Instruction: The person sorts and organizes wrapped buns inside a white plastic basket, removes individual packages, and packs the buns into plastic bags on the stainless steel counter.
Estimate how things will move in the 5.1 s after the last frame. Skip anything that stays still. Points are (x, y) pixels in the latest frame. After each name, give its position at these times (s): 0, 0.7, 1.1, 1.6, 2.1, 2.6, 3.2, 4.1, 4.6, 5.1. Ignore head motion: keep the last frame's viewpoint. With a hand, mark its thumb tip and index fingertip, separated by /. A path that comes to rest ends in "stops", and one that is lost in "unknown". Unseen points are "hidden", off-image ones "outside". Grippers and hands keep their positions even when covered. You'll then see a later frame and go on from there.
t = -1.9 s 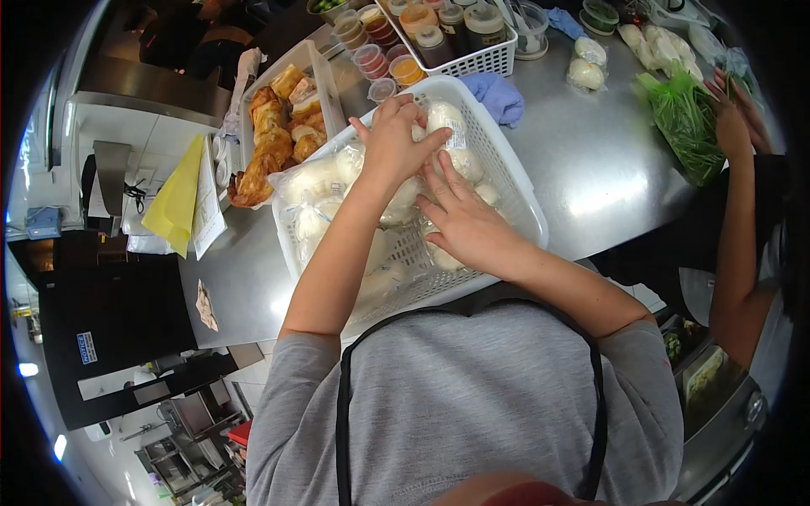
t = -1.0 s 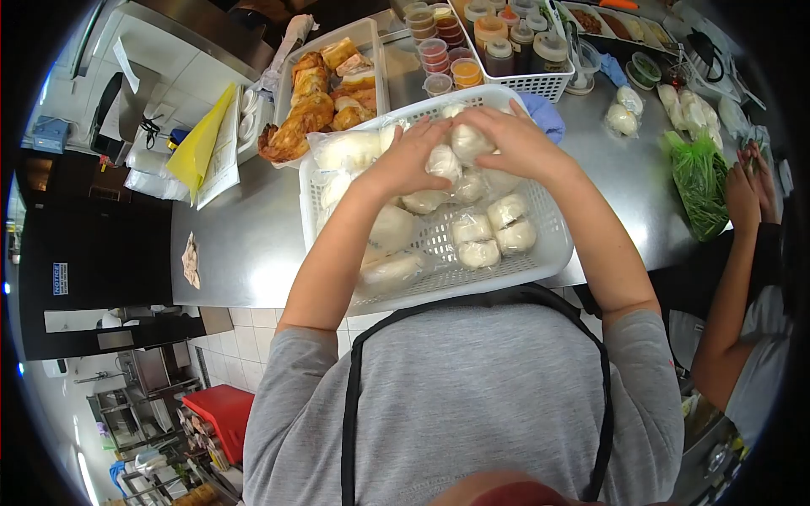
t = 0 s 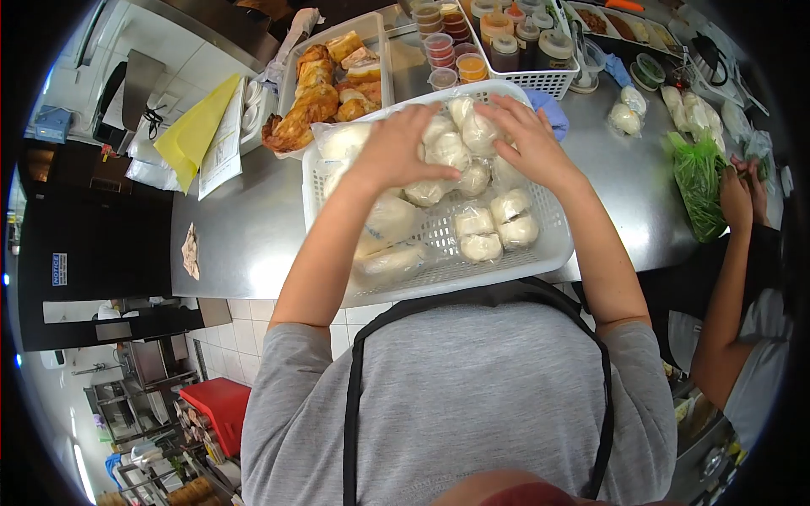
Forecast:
clear pack of two white buns: (447, 152) (444, 160) (444, 160) (444, 160) (444, 160) (444, 160) (439, 148) (436, 133) (453, 130) (456, 127)
wrapped buns with orange dot: (475, 126) (483, 125) (483, 122) (467, 126) (456, 123) (456, 123) (456, 123) hidden hidden hidden
plastic-wrapped pair of white buns: (527, 137) (527, 137) (534, 126) (511, 135) (496, 124) stops
wrapped round buns with printed label: hidden (410, 131) (408, 139) (406, 148) (407, 151) (406, 154) (404, 154) (409, 166) (412, 177) (419, 183)
left hand: (452, 174)/(438, 111) (431, 164)/(421, 159) (417, 166)/(396, 138) (419, 188)/(396, 145) (414, 190)/(411, 131) (411, 189)/(404, 127) (410, 182)/(393, 137) (417, 158)/(423, 147) (423, 160)/(429, 141) (432, 172)/(438, 140)
right hand: (501, 143)/(475, 112) (512, 137)/(490, 121) (510, 150)/(502, 108) (509, 151)/(478, 111) (454, 220)/(454, 211) (479, 189)/(475, 173) (450, 165)/(428, 133) (451, 165)/(444, 135) (463, 208)/(434, 178) (462, 194)/(448, 173)

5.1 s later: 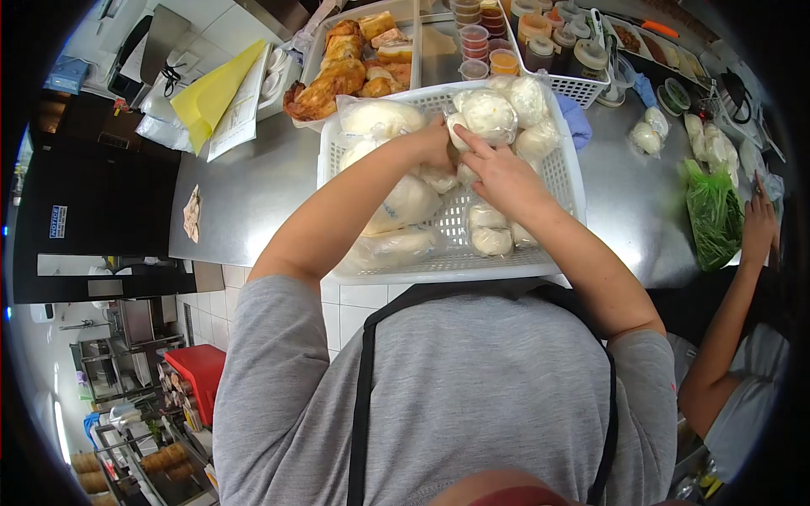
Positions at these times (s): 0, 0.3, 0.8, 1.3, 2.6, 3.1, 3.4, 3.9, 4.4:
clear pack of two white buns: (485, 118) (487, 115) (488, 121) (509, 99) stops
plastic-wrapped pair of white buns: (533, 119) (533, 119) (533, 119) (533, 119) (558, 136) (563, 126) (564, 116) (560, 112) (542, 106)
wrapped round buns with printed label: (437, 170) (441, 176) (436, 156) (432, 159) (464, 123) (462, 125) (460, 124) (460, 123) (459, 116)
left hand: (451, 160)/(461, 129) (450, 166)/(448, 138) (436, 158)/(438, 137) (434, 148)/(429, 139) (494, 170)/(491, 164) (473, 181)/(468, 178) (469, 183)/(464, 179) (467, 182)/(464, 179) (476, 159)/(469, 153)
right hand: (481, 185)/(470, 163) (483, 184)/(472, 161) (474, 199)/(467, 174) (464, 182)/(457, 172) (533, 152)/(526, 147) (536, 152)/(529, 147) (539, 152)/(530, 145) (537, 152)/(529, 144) (531, 161)/(524, 150)

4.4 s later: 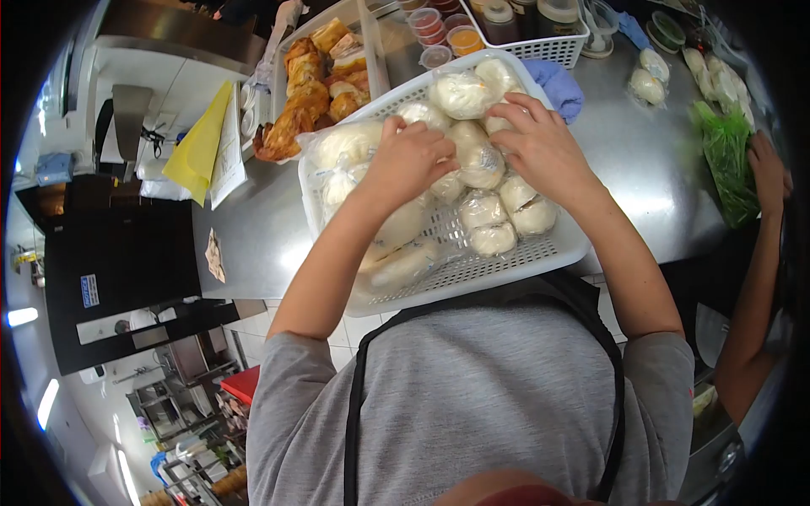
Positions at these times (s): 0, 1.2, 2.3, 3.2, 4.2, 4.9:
clear pack of two white buns: (463, 95) (446, 169) hidden (612, 158) stops
plastic-wrapped pair of white buns: (500, 96) (481, 110) stops
wrapped round buns with printed label: (421, 123) (386, 155) (400, 153) (396, 167) (372, 178) (372, 178)
left hand: (451, 165)/(443, 160) (427, 142)/(423, 111) (441, 155)/(432, 98) (433, 152)/(438, 111) (427, 196)/(422, 183) (462, 138)/(465, 91)
right hand: (513, 153)/(502, 142) (459, 107)/(469, 114) (551, 121)/(557, 102) (457, 186)/(451, 146) (446, 175)/(439, 134) (508, 127)/(485, 86)

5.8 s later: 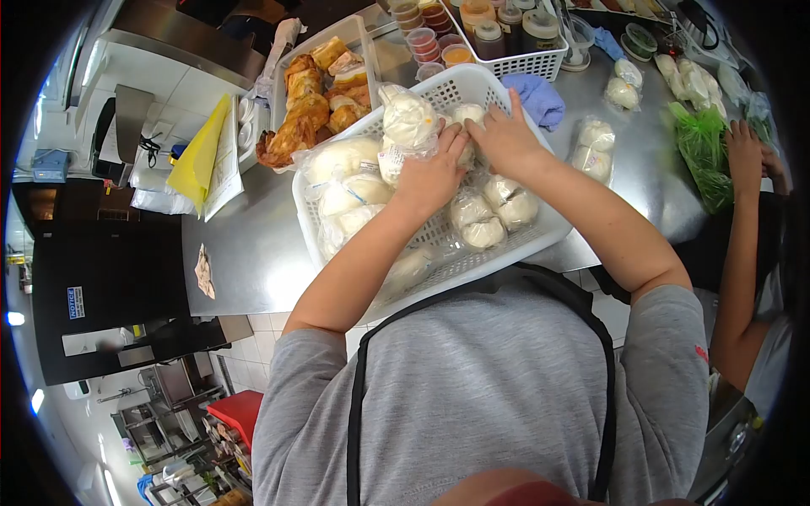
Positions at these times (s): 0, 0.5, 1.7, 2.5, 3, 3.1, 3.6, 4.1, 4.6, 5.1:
wrapped buns with orange dot: (408, 116) (397, 114) (397, 114) (397, 114) (424, 113) (435, 115) (440, 126) (453, 109) (471, 120) (474, 119)
plastic-wrapped pair of white buns: (468, 124) (483, 107) (522, 101) (466, 122) (467, 117) hidden hidden hidden hidden hidden
wrapped round buns with printed label: (396, 162) (396, 162) (396, 162) (396, 162) (396, 162) (396, 162) (396, 162) (399, 155) (403, 125) (431, 129)
left hand: (463, 169)/(468, 133) (454, 159)/(452, 129) (452, 158)/(455, 130) (452, 164)/(445, 124) (465, 182)/(469, 142) (464, 182)/(470, 150) (426, 188)/(432, 166) (431, 189)/(390, 123) (422, 159)/(406, 112) (440, 205)/(463, 135)
right hand: (488, 144)/(473, 122) (502, 76)/(493, 73) (509, 163)/(506, 164) (481, 143)/(474, 145) (477, 138)/(471, 129) (478, 139)/(472, 130) (452, 169)/(442, 94) (470, 126)/(473, 96) (498, 146)/(499, 126) (501, 149)/(503, 129)

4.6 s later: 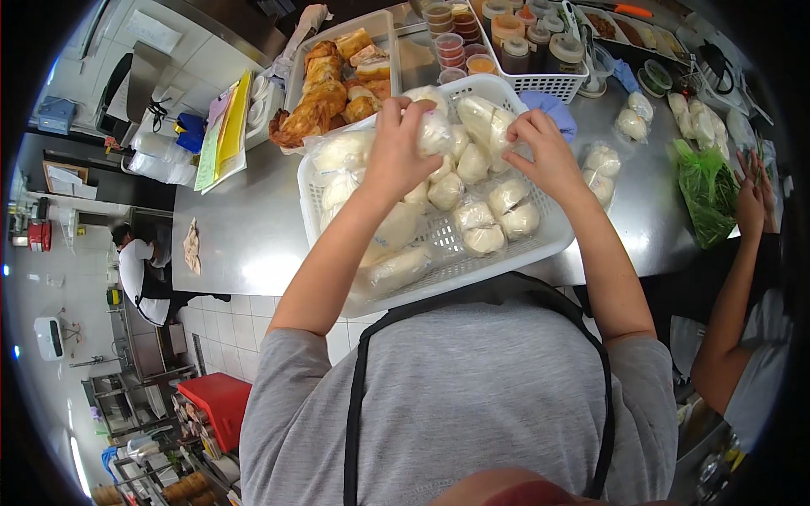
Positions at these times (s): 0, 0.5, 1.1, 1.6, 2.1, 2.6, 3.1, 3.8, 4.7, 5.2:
wrapped two-bun pack with label: (634, 118) (634, 118) (636, 112) (617, 91) (486, 116) (539, 130) (501, 155) (243, 220) (295, 234) (295, 234)
large clear bag of white buns: (707, 126) (707, 126) (707, 126) (707, 126) (707, 126) (707, 126) (707, 126) (708, 123) (527, 160) (331, 214)
wrapped round buns with printed label: (430, 121) (450, 131) (459, 135) (448, 136) stops
left hand: (438, 159)/(430, 111) (446, 206)/(480, 142) (465, 193)/(455, 110) (472, 153)/(429, 98) (500, 155)/(465, 109) (521, 213)/(528, 136) (493, 189)/(469, 125) (228, 223)/(239, 212) (383, 203)/(347, 137) (345, 229)/(321, 196)
right hand: (512, 157)/(516, 138) (514, 160)/(519, 141) (621, 114)/(653, 106) (615, 119)/(630, 97) (503, 174)/(519, 113) (530, 156)/(545, 110) (503, 193)/(516, 119) (684, 116)/(708, 107) (567, 131)/(547, 116) (510, 248)/(464, 216)

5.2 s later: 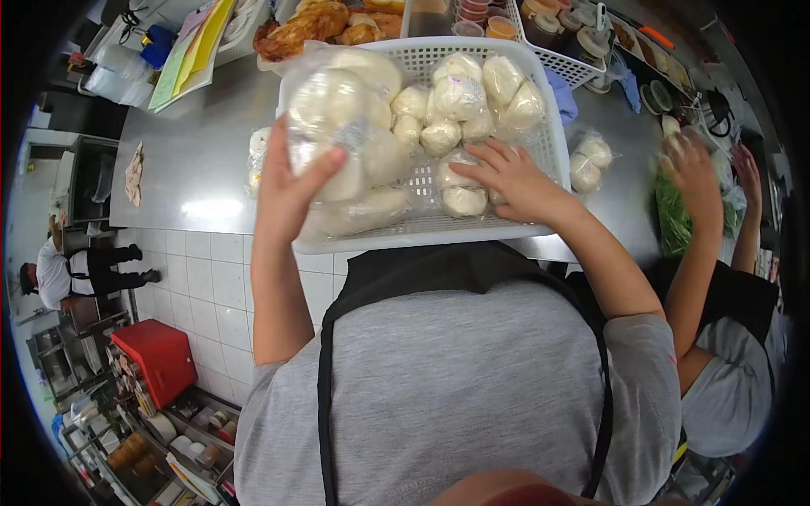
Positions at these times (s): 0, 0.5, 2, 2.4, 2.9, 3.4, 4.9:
clear pack of two white buns: (589, 163) (589, 163) (510, 74) (545, 71) (513, 86) stops
large clear bag of white buns: (328, 130) (391, 145) (445, 179) (445, 179) (444, 181) (459, 130) (452, 168)
wrapped pair of folded buns: (462, 188) (462, 188) (462, 188) (462, 188) (462, 188) (462, 188) (573, 143)
wrapped pair of folded buns: (504, 185) (504, 185) (504, 185) (504, 185) (504, 185) (498, 177) (600, 175)
wrapped buns with orange dot: (514, 94) (514, 94) (491, 111) (506, 105) (471, 82) stops
left hand: (344, 150)/(312, 110) (398, 172)/(357, 99) (504, 130)/(468, 44) (494, 132)/(507, 45) (466, 172)/(450, 93) (480, 148)/(455, 73) (475, 200)/(462, 142)
right hand: (498, 210)/(459, 167) (617, 130)/(618, 126) (518, 67)/(517, 45) (557, 69)/(557, 50) (529, 147)/(525, 93) (509, 208)/(487, 158) (570, 154)/(581, 119)

